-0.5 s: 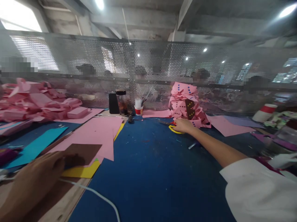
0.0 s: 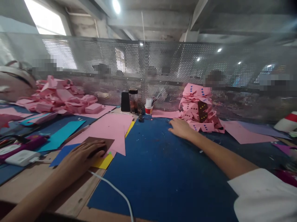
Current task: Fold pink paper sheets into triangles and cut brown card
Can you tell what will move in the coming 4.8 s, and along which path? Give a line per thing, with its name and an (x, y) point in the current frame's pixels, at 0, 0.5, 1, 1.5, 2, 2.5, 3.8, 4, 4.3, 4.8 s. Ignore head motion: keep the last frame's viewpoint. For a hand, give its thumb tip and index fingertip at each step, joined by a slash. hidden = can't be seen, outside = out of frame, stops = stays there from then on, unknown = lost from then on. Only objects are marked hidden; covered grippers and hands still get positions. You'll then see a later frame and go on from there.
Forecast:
pink paper triangle: hidden (116, 144) (117, 139) (112, 145) (126, 123) (167, 146) (167, 150) stops
left hand: (104, 152)/(106, 145) (101, 153)/(105, 147) (100, 150)/(104, 143) (97, 148)/(102, 144) (94, 146)/(98, 140) (149, 158)/(155, 153) (157, 159)/(158, 160) (157, 160)/(158, 161) (157, 159)/(159, 160) (154, 159)/(156, 159)
right hand: (169, 129)/(170, 125) (112, 155)/(117, 145) (126, 136)/(127, 135) (115, 142)/(111, 142) (137, 120)/(132, 120) (183, 152)/(179, 150) (182, 160)/(182, 164) (182, 160)/(182, 164) (182, 162)/(182, 164) (179, 161)/(182, 164)

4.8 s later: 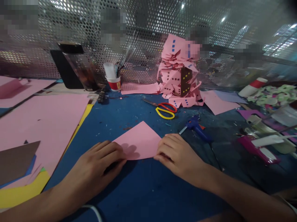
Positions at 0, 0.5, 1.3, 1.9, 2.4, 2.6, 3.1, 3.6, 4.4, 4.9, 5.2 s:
left hand: (123, 161)/(126, 159) (123, 159)/(121, 160) (123, 159)/(121, 162) (126, 158)/(121, 159) (119, 164)/(118, 163) (118, 162)/(117, 162) (119, 163)/(116, 162) (133, 160)/(130, 159) (135, 156)/(131, 158) stops
right hand: (156, 156)/(159, 157) (156, 157)/(162, 157) (155, 155)/(161, 156) (156, 153)/(162, 154) (157, 153)/(162, 155) (157, 153)/(162, 155) (144, 162)/(147, 158) (143, 158)/(146, 154) (147, 155)/(152, 154) (151, 156)/(154, 154) (152, 156)/(156, 153)

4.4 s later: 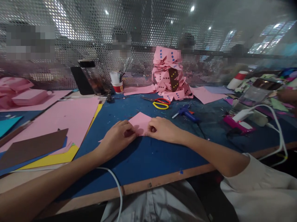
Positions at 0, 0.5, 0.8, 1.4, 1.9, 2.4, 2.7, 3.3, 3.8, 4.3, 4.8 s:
right hand: (146, 133)/(150, 133) (149, 133)/(152, 132) (151, 133)/(154, 132) (156, 133)/(157, 134) (157, 134)/(157, 133) (160, 132)/(159, 133) (162, 132)/(162, 133) (168, 131)/(167, 132) (169, 131)/(169, 131) (170, 132)/(170, 131) (172, 132)/(171, 131)

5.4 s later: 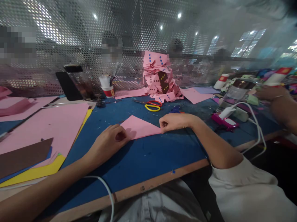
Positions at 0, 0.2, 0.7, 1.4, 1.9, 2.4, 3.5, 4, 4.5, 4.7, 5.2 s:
left hand: (130, 137)/(125, 139) (131, 137)/(125, 138) (129, 137)/(126, 138) (127, 138)/(126, 139) (128, 137)/(126, 139) (132, 137)/(131, 137) stops
right hand: (163, 133)/(165, 131) (163, 133)/(165, 131) (164, 133)/(166, 131) (143, 136)/(142, 135) (139, 136)/(141, 135) (140, 137)/(141, 135) (151, 134)/(150, 134) (156, 132)/(156, 133) (157, 133)/(158, 133) (159, 133)/(158, 134) (160, 132)/(160, 133)

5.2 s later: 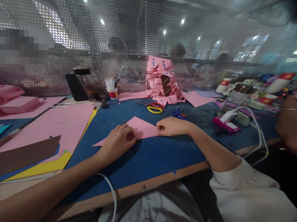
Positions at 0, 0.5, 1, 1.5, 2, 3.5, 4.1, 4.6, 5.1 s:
left hand: (136, 136)/(134, 138) (136, 136)/(133, 138) (137, 136)/(133, 139) (137, 136)/(133, 139) (137, 136)/(133, 139) (132, 139)/(132, 139) (128, 139)/(129, 139) (126, 140)/(126, 139) (124, 140)/(124, 140)
right hand: (161, 133)/(161, 134) (162, 133)/(162, 133) (164, 133)/(164, 133) (167, 133)/(164, 133) (170, 132)/(166, 133) (142, 138)/(145, 135) stops

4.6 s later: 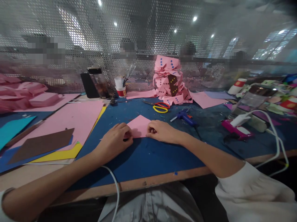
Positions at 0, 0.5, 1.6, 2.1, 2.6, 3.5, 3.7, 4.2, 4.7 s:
left hand: (130, 137)/(131, 136) (128, 136)/(128, 137) (126, 137)/(125, 138) (123, 137)/(121, 138) (121, 137)/(120, 137) (121, 137)/(119, 138) (120, 137)/(119, 138) stops

